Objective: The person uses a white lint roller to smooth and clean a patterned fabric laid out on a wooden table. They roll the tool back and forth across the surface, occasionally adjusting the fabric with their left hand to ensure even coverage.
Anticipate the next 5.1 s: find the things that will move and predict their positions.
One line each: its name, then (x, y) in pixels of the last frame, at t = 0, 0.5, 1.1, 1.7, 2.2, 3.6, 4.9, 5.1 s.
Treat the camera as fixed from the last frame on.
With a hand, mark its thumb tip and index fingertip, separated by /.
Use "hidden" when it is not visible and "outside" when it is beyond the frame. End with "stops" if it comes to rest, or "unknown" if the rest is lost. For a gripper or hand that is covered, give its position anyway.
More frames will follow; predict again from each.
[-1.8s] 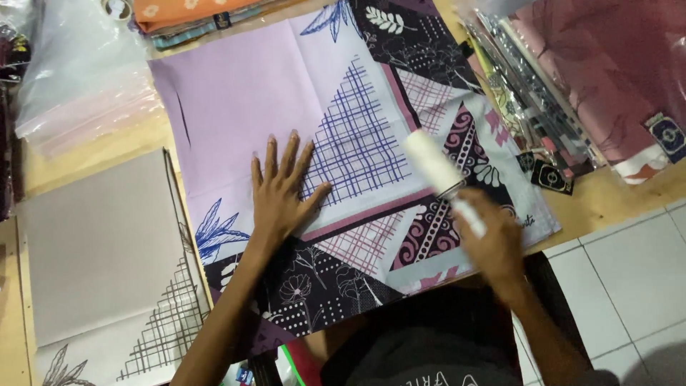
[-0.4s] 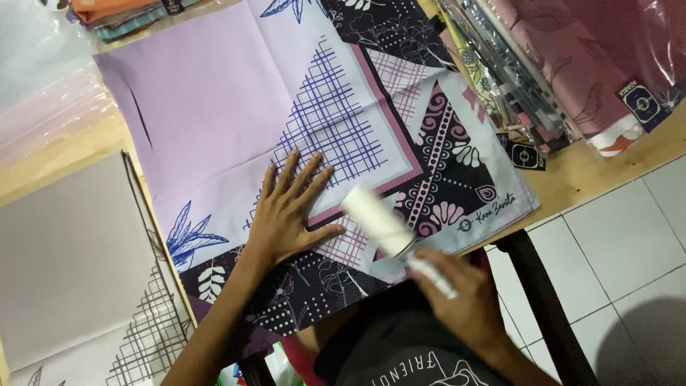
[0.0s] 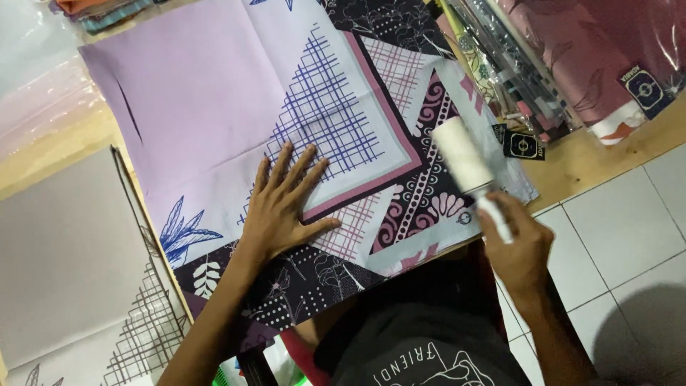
white lint roller: (471, 174) (408, 241) (423, 243) (537, 198) (499, 194) (215, 211) (305, 301) (340, 273)
left hand: (342, 227)/(329, 159) (348, 256)/(342, 175) (347, 257)/(340, 175) (346, 256)/(340, 175) (346, 256)/(341, 175) (170, 151)/(189, 119) (260, 284)/(232, 250) (264, 283)/(230, 249)
right hand: (479, 214)/(486, 198) (429, 283)/(432, 262) (447, 285)/(453, 266) (528, 251)/(541, 239) (501, 236)/(511, 222) (264, 207)/(243, 194) (318, 332)/(320, 340) (357, 307)/(352, 309)

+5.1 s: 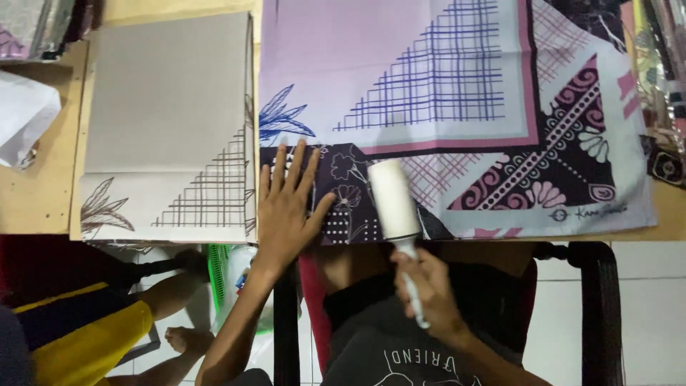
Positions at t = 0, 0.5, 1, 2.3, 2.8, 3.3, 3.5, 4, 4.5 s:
white lint roller: (399, 222) (559, 232) (485, 229) (647, 225) (448, 120) (637, 82) (561, 110) (595, 115) (495, 163)
left hand: (334, 194)/(317, 148) (342, 197)/(317, 146) (366, 215)/(347, 157) (365, 214)/(347, 157) (426, 132)/(418, 60) stops
right hand: (404, 259)/(395, 261) (541, 271)/(517, 269) (488, 266)/(471, 266) (639, 261)/(608, 254) (459, 160)/(474, 148) (611, 125)/(636, 123) (544, 158)/(567, 155) (582, 153)/(601, 152) (498, 202)/(515, 198)

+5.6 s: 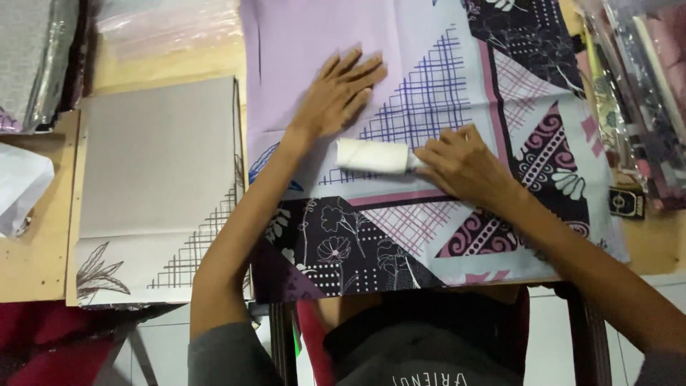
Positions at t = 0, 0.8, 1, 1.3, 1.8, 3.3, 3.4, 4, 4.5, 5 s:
white lint roller: (386, 158) (413, 159) (409, 206) (412, 287) (292, 141) (335, 256) (348, 258) (465, 252) (556, 260) (579, 248)
left hand: (371, 91)/(387, 66) (379, 100)/(388, 66) (376, 99)/(387, 66) (374, 100)/(380, 63) (294, 94)/(304, 80) (260, 156)/(267, 138) (261, 202)/(267, 181) (326, 245)/(306, 199) (337, 255)/(321, 205) (339, 255)/(324, 205)
right hand: (419, 173)/(422, 158) (449, 178)/(446, 158) (448, 219)/(440, 203) (451, 288)/(440, 268) (330, 148)/(320, 134) (359, 310)/(357, 301) (359, 312)/(349, 301) (474, 291)/(459, 301) (539, 307)/(534, 314) (570, 285)/(561, 293)

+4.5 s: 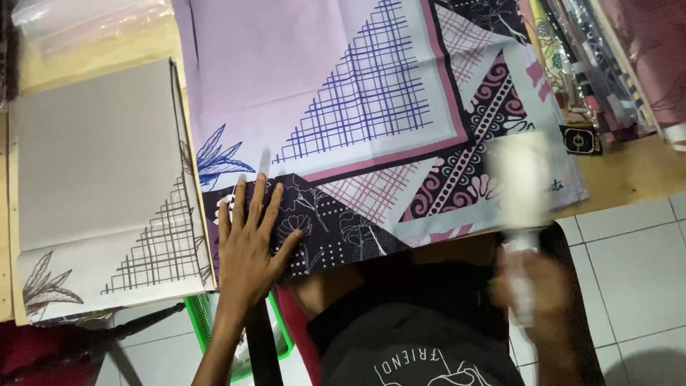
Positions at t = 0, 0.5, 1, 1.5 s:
white lint roller: (521, 209) (540, 193) outside outside
left hand: (301, 230)/(278, 180) (303, 230)/(282, 180) (346, 94)/(335, 52) outside
right hand: (510, 257)/(506, 265) (535, 230)/(528, 240) (517, 16)/(517, 5) outside

